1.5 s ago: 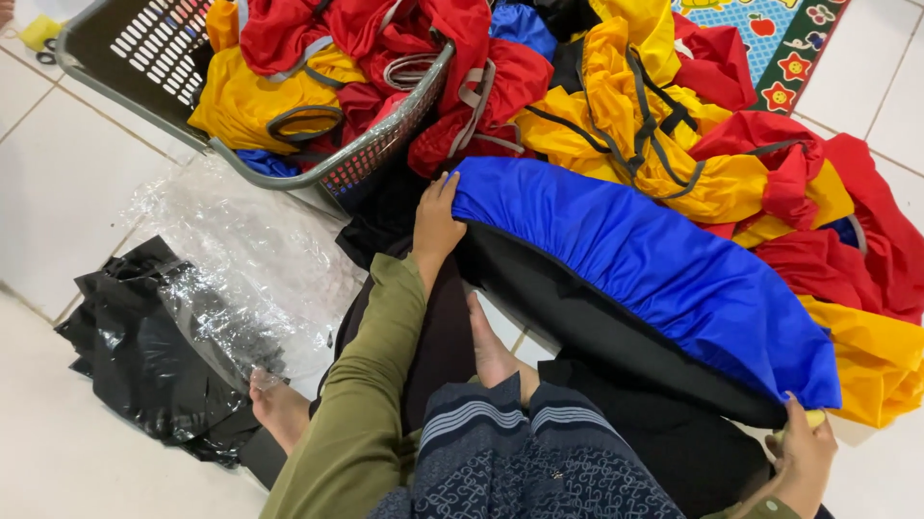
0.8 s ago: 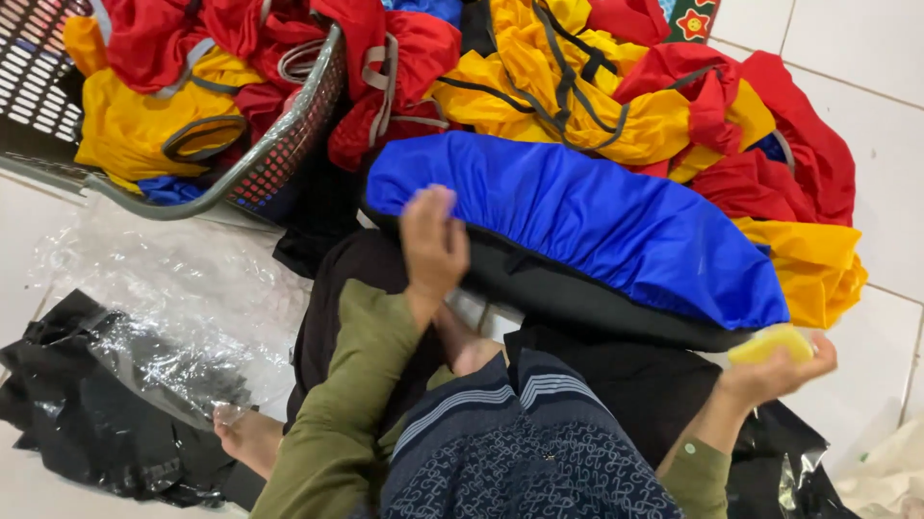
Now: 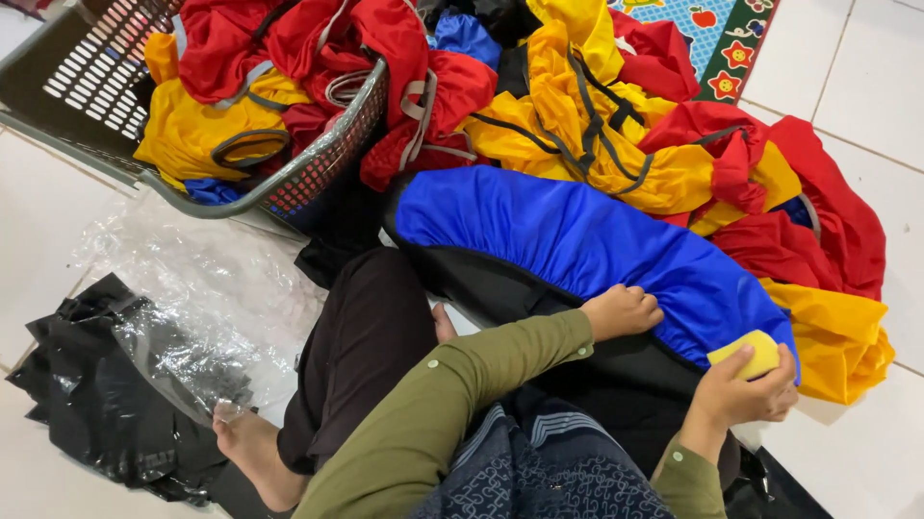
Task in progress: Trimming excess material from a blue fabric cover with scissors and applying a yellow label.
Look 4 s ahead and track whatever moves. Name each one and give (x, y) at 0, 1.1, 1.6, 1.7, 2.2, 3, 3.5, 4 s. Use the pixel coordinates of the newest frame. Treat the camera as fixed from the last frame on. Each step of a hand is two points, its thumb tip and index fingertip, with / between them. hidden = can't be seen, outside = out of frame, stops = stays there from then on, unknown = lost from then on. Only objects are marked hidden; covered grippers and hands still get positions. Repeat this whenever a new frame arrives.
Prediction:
yellow sponge: (746, 356) (701, 302) (591, 281) (666, 269) (621, 264) (622, 228) (570, 198) (550, 186)
left hand: (646, 307)/(646, 315) (626, 370)/(656, 347) (560, 309)/(575, 296) (563, 303)/(575, 293) (563, 307)/(565, 303) (518, 350)/(548, 300) (512, 335)/(546, 285) (499, 282)/(460, 218)
right hand: (751, 346)/(783, 347) (693, 296)/(717, 278) (590, 286)/(597, 263) (662, 268)/(683, 248) (611, 265)/(628, 241) (618, 220)/(643, 205) (565, 191)/(586, 174) (546, 180)/(562, 161)

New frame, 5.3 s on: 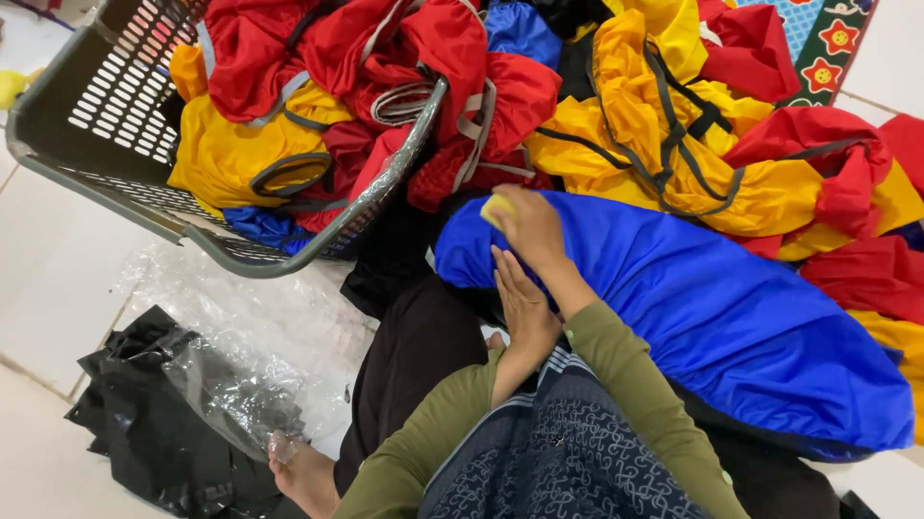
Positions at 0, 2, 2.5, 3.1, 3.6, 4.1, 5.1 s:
blue fabric cover: (667, 306) (748, 334) (731, 325) (746, 328) (721, 319) (695, 303) (714, 326)
yellow sponge: (497, 211) hidden (587, 290) (677, 271) (852, 454) (819, 432) (869, 483)
left hand: (567, 315)/(505, 253) (670, 383)/(706, 356) (640, 364)/(633, 352) (649, 359)/(667, 339) (665, 359)/(689, 339) (640, 329)/(674, 320) (731, 445)/(780, 410)
right hand: (488, 209)/(494, 188) outside (589, 293)/(586, 272) (674, 273)/(685, 260) (834, 417)/(882, 441) (797, 421)/(815, 425) (872, 438)/(895, 453)

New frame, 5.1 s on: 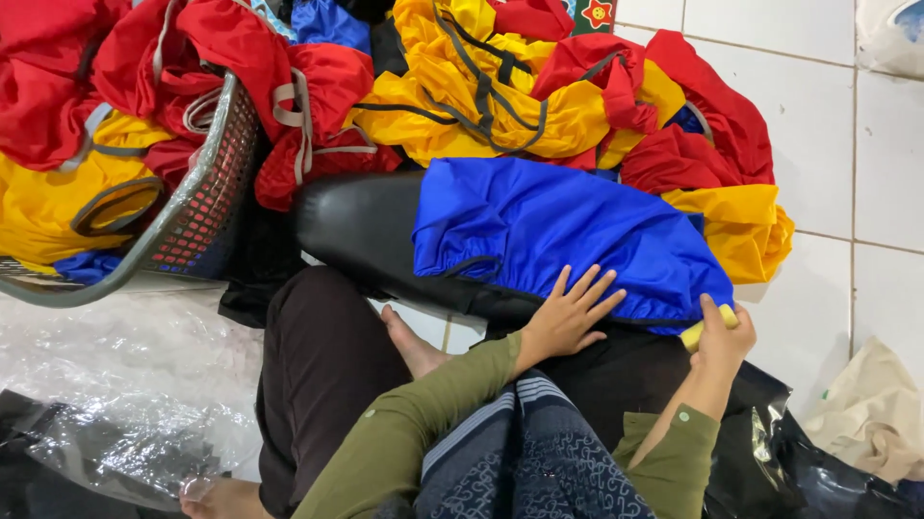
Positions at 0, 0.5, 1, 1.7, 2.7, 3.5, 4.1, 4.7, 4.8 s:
blue fabric cover: (566, 242) (524, 228) (523, 228) (522, 229) (526, 230) (527, 236) (491, 223) stops
yellow sponge: (707, 329) (577, 276) (538, 287) (587, 214) (600, 235) (587, 306) (520, 265) (512, 233) (523, 202)
left hand: (604, 337)/(626, 292) (561, 331)/(564, 317) (520, 272)/(528, 237) (531, 291)/(533, 255) (532, 293)/(532, 256) (553, 327)/(537, 287) (510, 323)/(507, 298) (529, 292)/(521, 264) (524, 285)/(519, 262)
right hand: (698, 292)/(718, 298) (557, 256)/(568, 253) (532, 287)/(532, 254) (594, 223)/(589, 205) (592, 233)/(603, 212) (555, 296)/(603, 278) (489, 263)/(517, 241) (501, 236)/(513, 218) (515, 204)/(527, 189)

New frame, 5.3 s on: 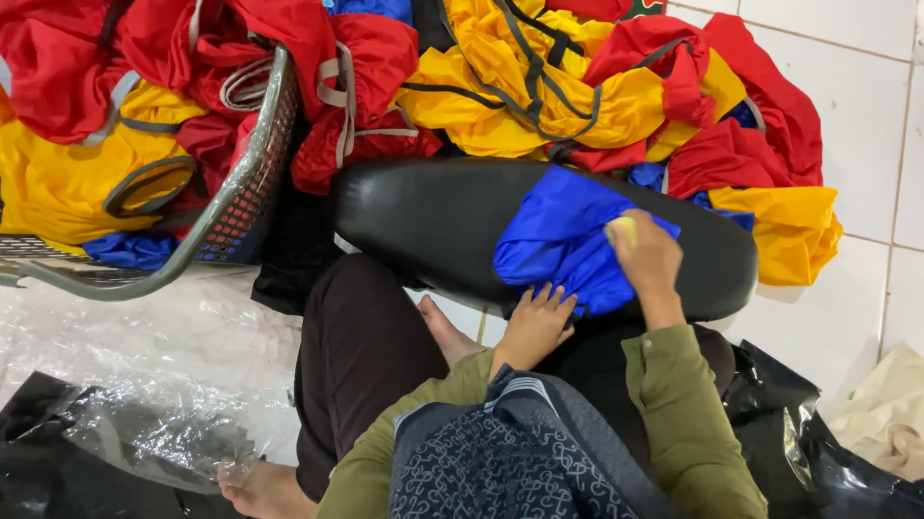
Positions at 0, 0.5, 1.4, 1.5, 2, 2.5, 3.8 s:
blue fabric cover: (575, 245) (579, 256) (549, 241) (547, 238) (546, 242) (569, 240) (568, 246)
yellow sponge: (622, 231) (613, 327) (615, 199) (608, 200) (580, 185) (651, 244) (567, 225)
left hand: (574, 324)/(574, 297) (516, 265)/(522, 260) (492, 252)/(496, 216) (493, 253)/(501, 219) (506, 244)/(495, 217) (515, 260)/(500, 243) (540, 289)/(549, 292)
right hand: (610, 226)/(625, 214) (601, 328)/(626, 312) (607, 189)/(621, 186) (605, 188)/(618, 180) (580, 176)/(591, 176) (646, 231)/(657, 229) (561, 217)/(572, 204)

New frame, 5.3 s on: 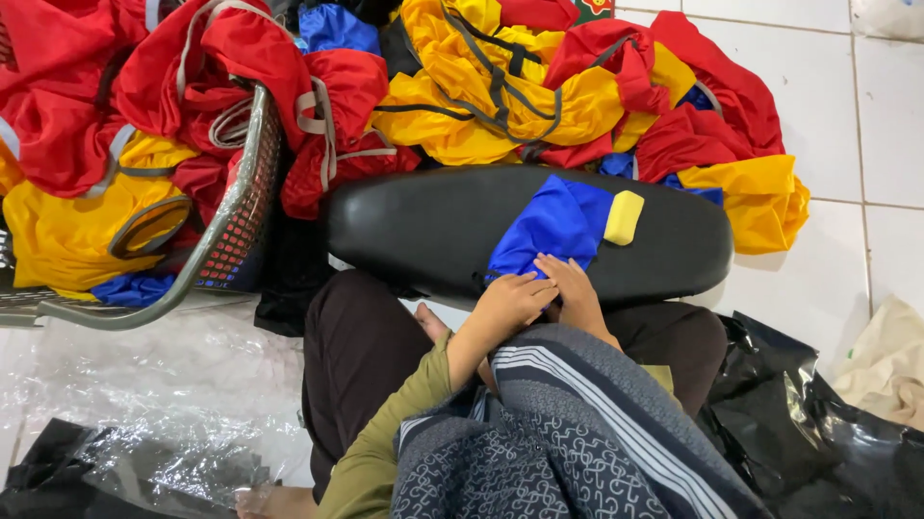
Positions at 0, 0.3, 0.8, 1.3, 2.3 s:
blue fabric cover: (552, 235) (548, 239) (537, 248) (532, 251) (564, 269)
left hand: (548, 299)/(554, 290) (540, 326)/(527, 235) (516, 250)/(491, 226) (511, 250)/(488, 215) (573, 317)/(591, 326)
right hand: (540, 291)/(538, 259) (556, 273)/(551, 273) (559, 256)/(600, 228) (508, 236)/(502, 208) (574, 271)/(566, 267)

